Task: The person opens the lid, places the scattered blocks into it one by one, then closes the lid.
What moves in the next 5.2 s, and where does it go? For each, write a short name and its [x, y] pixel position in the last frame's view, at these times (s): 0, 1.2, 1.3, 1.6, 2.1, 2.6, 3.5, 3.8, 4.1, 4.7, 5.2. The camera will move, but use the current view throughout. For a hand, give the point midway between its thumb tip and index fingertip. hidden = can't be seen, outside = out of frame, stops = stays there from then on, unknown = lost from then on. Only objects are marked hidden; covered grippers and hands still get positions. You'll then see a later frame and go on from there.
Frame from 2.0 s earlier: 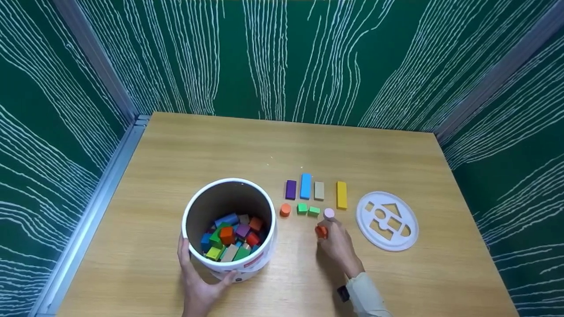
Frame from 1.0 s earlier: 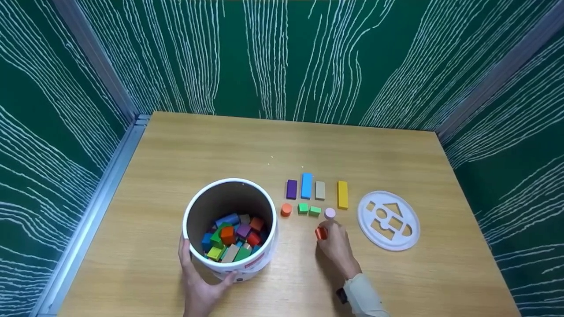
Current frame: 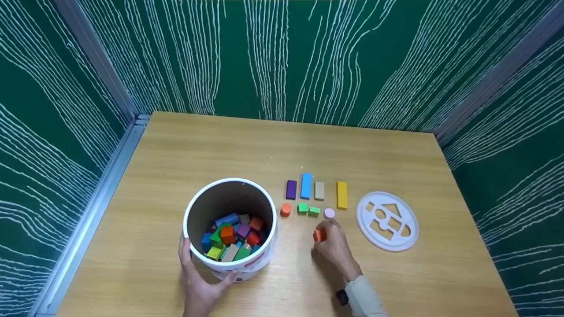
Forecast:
orange wooden block: [319, 235] [320, 228] [320, 228] [318, 225] [316, 221] [312, 218] [307, 215] [305, 214] [302, 213] [295, 211] [283, 211]
right hand: [328, 235] [327, 228] [327, 228] [325, 226] [321, 222] [316, 220] [311, 216] [310, 214] [307, 214] [297, 212] [286, 213]

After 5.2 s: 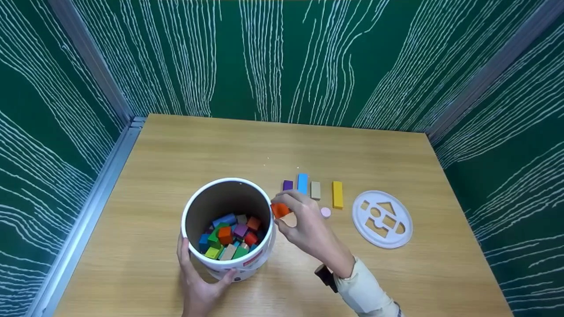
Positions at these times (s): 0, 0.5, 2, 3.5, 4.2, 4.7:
orange wooden block: [280, 210] [268, 210] [250, 219] [202, 246] stops
right hand: [284, 211] [271, 213] [257, 216] [273, 209] [288, 201] [288, 200]

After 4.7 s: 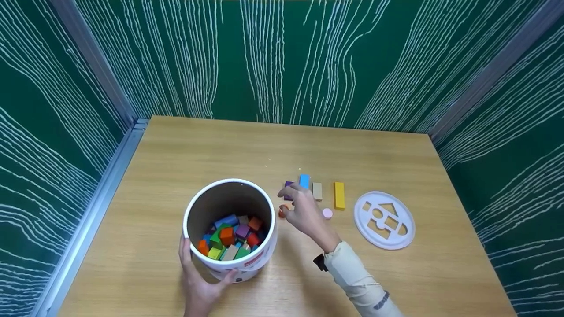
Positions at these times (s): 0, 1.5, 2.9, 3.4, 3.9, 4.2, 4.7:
orange cylinder block: [284, 210] [283, 209] [284, 217] [283, 220] [283, 223] [284, 222] [289, 219]
right hand: [290, 201] [292, 208] [291, 219] [292, 221] [291, 222] [293, 223] [295, 219]

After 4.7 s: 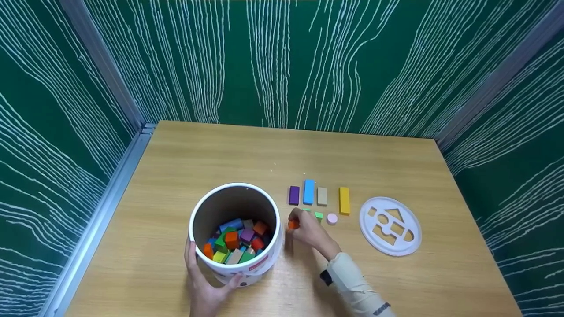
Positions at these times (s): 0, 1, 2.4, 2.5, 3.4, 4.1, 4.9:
orange cylinder block: [293, 224] [296, 219] [294, 212] [295, 212] [290, 211] [283, 213] [272, 217]
right hand: [300, 224] [302, 218] [300, 211] [300, 211] [295, 212] [285, 215] [276, 220]

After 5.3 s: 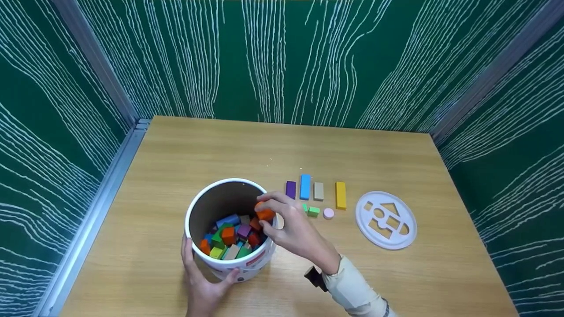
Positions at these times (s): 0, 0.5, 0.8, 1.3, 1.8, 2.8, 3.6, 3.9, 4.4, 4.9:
orange cylinder block: [265, 213] [261, 215] [244, 232] stops
right hand: [268, 216] [264, 219] [261, 224] [259, 228] [262, 227] [282, 211] [295, 207] [298, 207] [301, 211] [305, 209]

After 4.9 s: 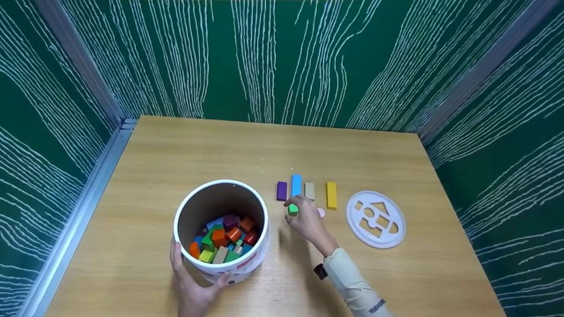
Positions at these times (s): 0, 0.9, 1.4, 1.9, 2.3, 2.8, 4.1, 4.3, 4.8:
green cube block: [293, 210] [291, 213] [291, 217] [292, 221] [292, 225] [292, 227] [294, 220] [294, 217] [293, 214]
right hand: [296, 209] [297, 214] [299, 216] [302, 218] [304, 224] [300, 226] [302, 218] [302, 215] [300, 212]

